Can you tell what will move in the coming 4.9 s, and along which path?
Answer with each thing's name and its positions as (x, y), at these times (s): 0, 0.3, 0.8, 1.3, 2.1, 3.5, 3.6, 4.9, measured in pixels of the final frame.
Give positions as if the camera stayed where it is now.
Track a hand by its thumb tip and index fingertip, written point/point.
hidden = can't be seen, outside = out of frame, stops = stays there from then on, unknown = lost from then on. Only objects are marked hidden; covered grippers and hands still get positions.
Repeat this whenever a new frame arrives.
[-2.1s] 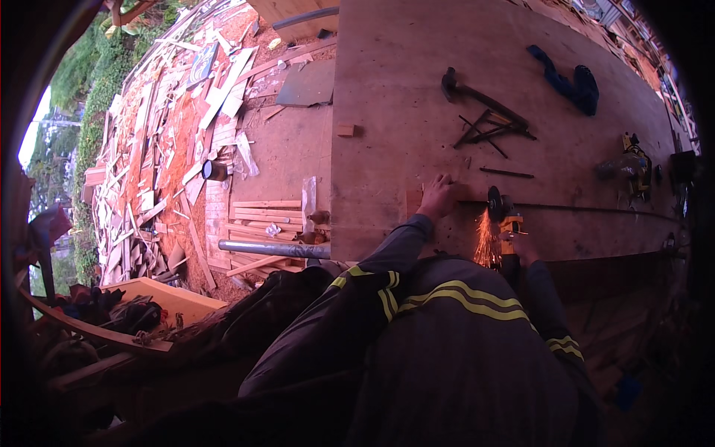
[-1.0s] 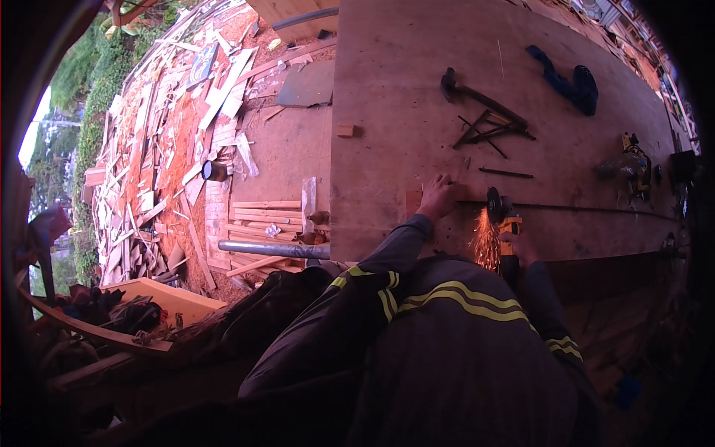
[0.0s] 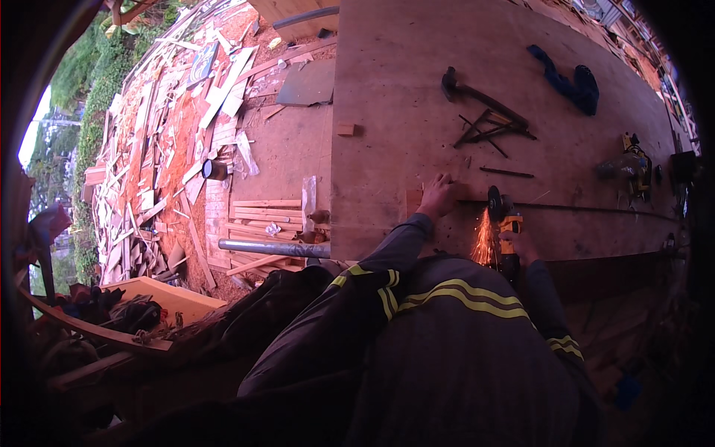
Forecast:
long steel rod: (575, 208) (576, 208) (575, 208) (576, 207) (577, 208) (598, 211) (599, 211) (577, 207)

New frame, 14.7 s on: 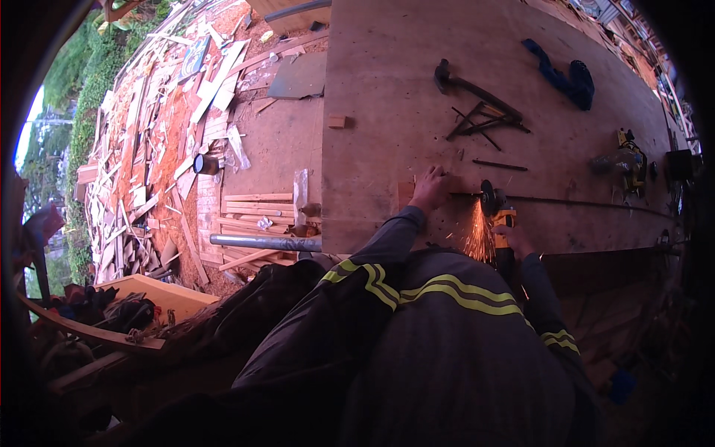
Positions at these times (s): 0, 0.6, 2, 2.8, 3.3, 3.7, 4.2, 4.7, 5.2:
yellow angle grinder: (503, 221) (502, 220) (547, 209) (544, 170) (537, 155) (542, 159) (551, 160) stops
long steel rod: (572, 202) (571, 201) (602, 212) (602, 212) (602, 212) (602, 212) (578, 206) (594, 207) (594, 215)
left hand: (448, 195)/(453, 177) (445, 193)/(450, 179) (468, 223)/(458, 206) (542, 247)/(528, 236) (437, 298)/(426, 297) (427, 286)/(418, 281) (434, 219)/(424, 203) (451, 207)/(439, 200) (463, 211)/(442, 211)
right hand: (497, 228)/(496, 228) (494, 229)/(494, 228) (571, 209)/(550, 209) (551, 187)/(552, 184) (553, 171)/(550, 162) (537, 179)/(545, 162) (502, 196)/(501, 191) (509, 205)/(508, 200) (499, 207)/(506, 207)

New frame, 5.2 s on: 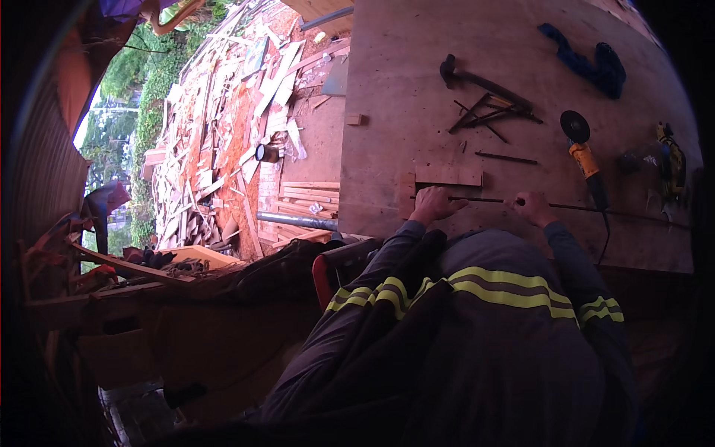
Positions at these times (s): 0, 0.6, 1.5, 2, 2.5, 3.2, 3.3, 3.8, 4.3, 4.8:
long steel rod: (570, 207) (574, 214) (592, 223) (588, 218) (528, 201) (530, 199) (537, 201) (549, 198) (558, 197) (558, 197)
short steel rod piece: hidden hidden (429, 199) (408, 219) (390, 222) (383, 212) (384, 211) (398, 201) (427, 148) (437, 144)
left hand: (466, 203)/(448, 203) (466, 213)/(449, 220) (450, 202)/(428, 207) (407, 223)/(408, 229) (389, 223)/(391, 232) (385, 219)/(386, 224) (385, 219)/(386, 222) (397, 209)/(398, 211) (430, 153)/(426, 155) (438, 145)/(437, 143)
right hand: (507, 202)/(519, 204) (505, 207)/(516, 208) (504, 209)/(510, 209) (513, 208)/(513, 203) (461, 197)/(465, 196) (505, 197)/(509, 190) (509, 201)/(512, 196) (508, 194)/(512, 192) (488, 148)/(491, 128) (487, 140)/(488, 132)

